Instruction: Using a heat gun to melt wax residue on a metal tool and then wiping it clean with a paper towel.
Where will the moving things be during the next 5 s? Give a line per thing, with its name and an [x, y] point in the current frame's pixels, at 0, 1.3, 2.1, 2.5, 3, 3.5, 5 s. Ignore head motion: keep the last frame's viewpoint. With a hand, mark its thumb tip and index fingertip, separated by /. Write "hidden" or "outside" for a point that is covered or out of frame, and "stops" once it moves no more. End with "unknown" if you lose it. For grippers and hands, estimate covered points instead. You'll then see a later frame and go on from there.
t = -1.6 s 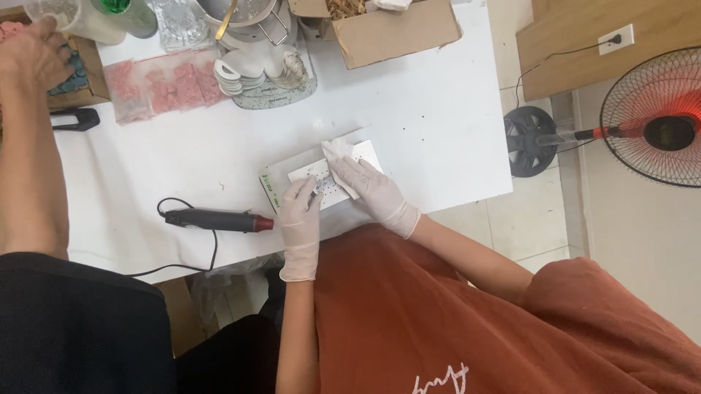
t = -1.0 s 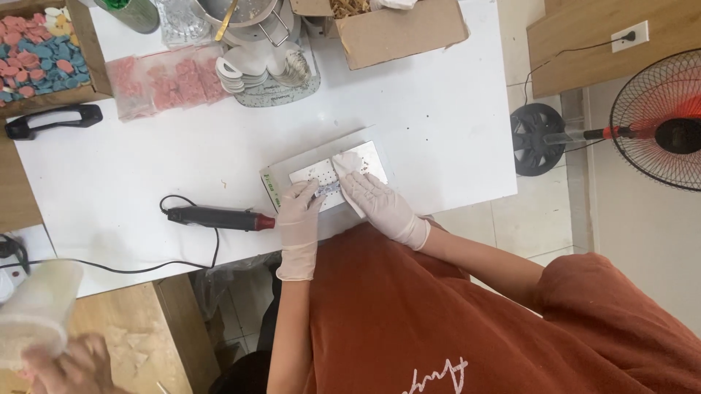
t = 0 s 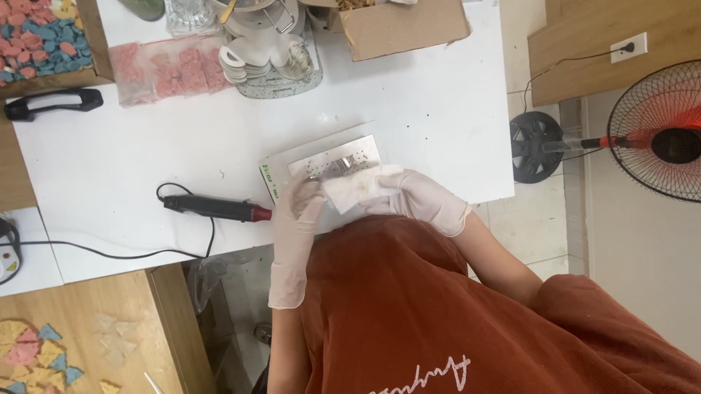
metal wick-holder tool: [334, 167] hidden [324, 180] [335, 190] [339, 190] [334, 168] [352, 173]
white paper towel: [359, 187] [307, 181] [319, 165] [319, 171] [354, 167] [357, 159] [370, 173]
left hand: [321, 199]/[304, 173] [306, 217]/[288, 202] [339, 194]/[301, 170] [353, 203]/[340, 180] [346, 201]/[333, 174] [354, 208]/[333, 179] [345, 188]/[341, 156]
right hand: [383, 172]/[362, 174] [303, 193]/[300, 180] [317, 158]/[315, 153] [319, 173]/[322, 171] [351, 158]/[346, 156] [369, 140]/[352, 138] [374, 151]/[367, 149]

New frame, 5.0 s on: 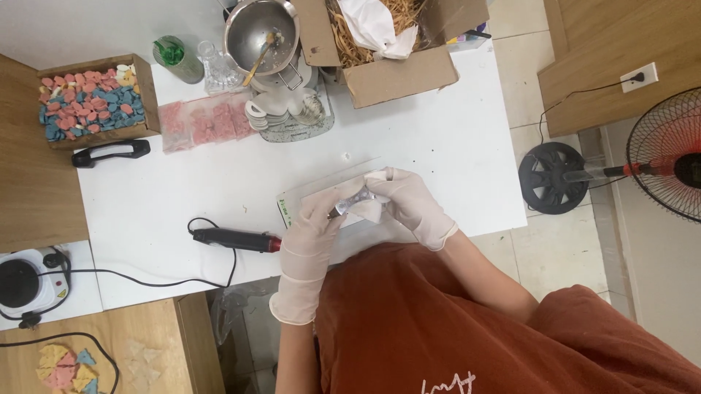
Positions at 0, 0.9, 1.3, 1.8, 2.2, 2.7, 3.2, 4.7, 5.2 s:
metal wick-holder tool: [350, 201] [347, 172] [343, 167] [340, 162] [348, 165] [363, 176] [355, 182] [347, 199] [355, 207]
white paper towel: [370, 201] [347, 179] [369, 159] [366, 172] [342, 163] [352, 174] [349, 186] [340, 205] [347, 206]
left hand: [344, 216]/[337, 187] [342, 200]/[330, 177] [341, 194]/[328, 172] [334, 202]/[343, 179] [347, 195]/[332, 173] [365, 204]/[325, 171] [343, 192]/[344, 188] [321, 187]/[322, 177] [330, 188]/[336, 178]
right hand: [372, 181]/[367, 179] [383, 165]/[368, 183] [396, 154]/[365, 150] [394, 153]/[358, 150] [363, 181]/[348, 177] [367, 161]/[361, 166] [363, 176]/[357, 184] [350, 206]/[345, 196] [352, 190]/[347, 197]

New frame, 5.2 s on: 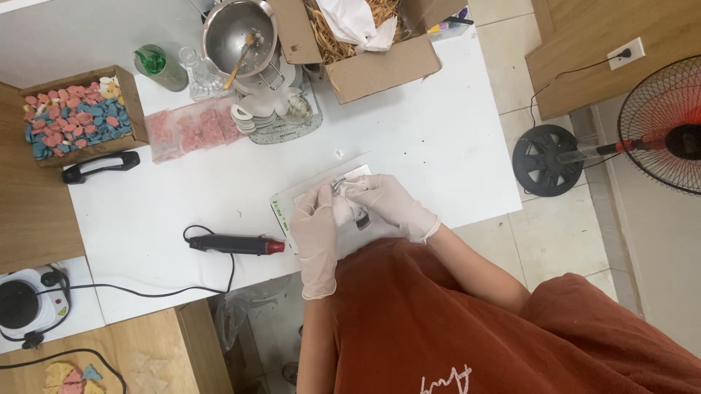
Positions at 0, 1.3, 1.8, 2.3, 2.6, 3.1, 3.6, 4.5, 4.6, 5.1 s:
metal wick-holder tool: [353, 206] [351, 198] [354, 201] [356, 204] [319, 191] [310, 180] [313, 178] [345, 199] stops
white paper towel: [345, 206] [340, 194] [350, 202] [352, 205] [361, 197] [343, 169] [330, 178] [367, 195] [367, 195] [364, 211]
left hand: [326, 189]/[331, 178] [345, 207]/[336, 191] [331, 182]/[335, 167] [331, 183]/[338, 182] [285, 176]/[292, 167] [299, 201]/[280, 180] [300, 197]/[285, 177] [338, 219]/[336, 186] [334, 218]/[333, 186] [337, 218]/[335, 192]
right hand: [349, 189]/[344, 196] [359, 175]/[349, 191] [364, 180]/[348, 185] [368, 179]/[350, 188] [369, 179]/[347, 186] [359, 173]/[346, 153] [366, 171]/[341, 161] [372, 177]/[364, 186] [373, 178]/[369, 189] [372, 195]/[365, 195]

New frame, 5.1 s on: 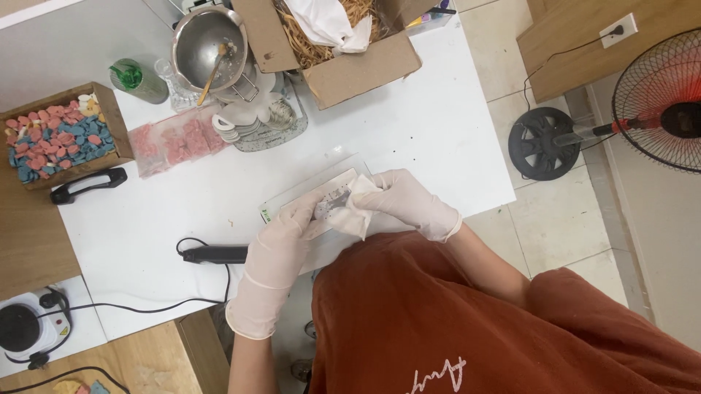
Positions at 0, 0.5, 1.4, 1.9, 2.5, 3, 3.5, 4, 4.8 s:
metal wick-holder tool: [333, 201] [340, 207] [332, 210] [317, 186] [322, 175] [314, 174] [330, 170] [349, 177] [361, 179]
white paper towel: [354, 211] [387, 157] [359, 215] [377, 151] [327, 159] [334, 170] [339, 165] [332, 152] [345, 152]
left hand: [324, 222]/[321, 195] [323, 220]/[338, 225] [321, 210]/[339, 224] [298, 204]/[323, 205] [310, 193]/[329, 207] [302, 188]/[323, 201] [316, 183]/[333, 204] [340, 190]/[350, 190] [352, 190]/[366, 194]
right hand: [360, 195]/[354, 195] [384, 155]/[378, 162] [341, 192]/[344, 199] [384, 127]/[367, 145] [349, 172]/[337, 142] [355, 188]/[324, 167] [351, 185]/[332, 171] [349, 159]/[346, 169] [366, 159]/[363, 160]

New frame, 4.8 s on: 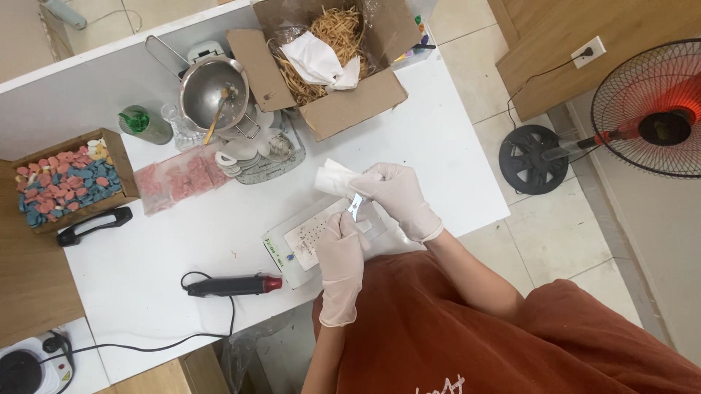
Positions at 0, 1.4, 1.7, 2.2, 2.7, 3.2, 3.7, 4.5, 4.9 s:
metal wick-holder tool: [356, 204] [336, 187] [338, 191] [353, 187] [361, 184] [335, 222] [329, 216] [327, 206] [344, 215]
white paper towel: [338, 180] [315, 180] [314, 191] [329, 206] [335, 209] [339, 257] [340, 233] [325, 198] [372, 201]
left hand: [348, 214]/[362, 218] [324, 206]/[339, 225] [332, 211]/[342, 212] [354, 219]/[363, 232] [356, 222]/[362, 236] [335, 212]/[345, 206] [326, 203]/[332, 197] [311, 219]/[308, 209] [313, 230]/[340, 228]
right hand: [359, 185]/[357, 185] [355, 184]/[344, 197] [340, 192]/[343, 206] [349, 205]/[349, 210] [354, 202]/[352, 210] [336, 244]/[339, 246] [334, 231]/[338, 237] [342, 201]/[337, 206] [367, 193]/[363, 200]

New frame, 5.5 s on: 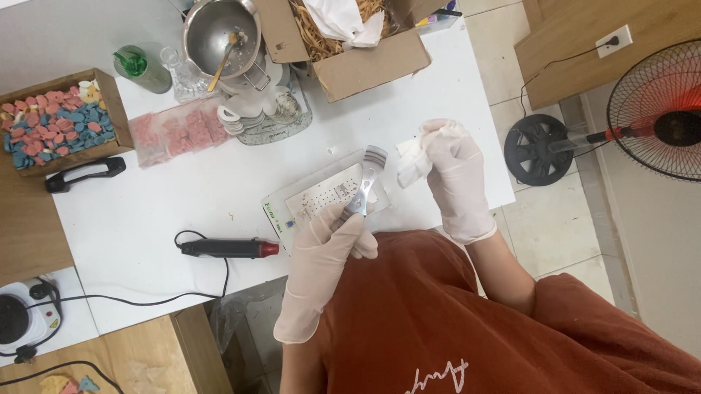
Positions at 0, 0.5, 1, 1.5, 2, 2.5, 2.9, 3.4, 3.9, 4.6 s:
metal wick-holder tool: [363, 189] [352, 176] [353, 185] [357, 198] [368, 196] [354, 193] [353, 189] [347, 194] [395, 183] [464, 13]
white paper towel: [414, 160] [362, 212] [395, 164] [407, 155] [388, 183] [375, 201] [380, 214] [374, 206] [438, 187] [476, 50]
left hand: [356, 217]/[367, 209] [354, 213]/[361, 202] [349, 218]/[356, 215] [351, 227]/[358, 221] [361, 229]/[363, 219] [351, 225]/[351, 212] [349, 221]/[350, 213] [345, 223]/[351, 217] [393, 215]/[389, 199] [324, 206]/[279, 186]
right hand: [434, 139]/[431, 123] [369, 214]/[349, 190] [416, 149]/[407, 127] [415, 142]/[406, 141] [376, 177]/[379, 170] [367, 177]/[365, 166] [367, 174]/[370, 168] [375, 172]/[361, 181] [419, 158]/[412, 167] [489, 14]/[479, 22]

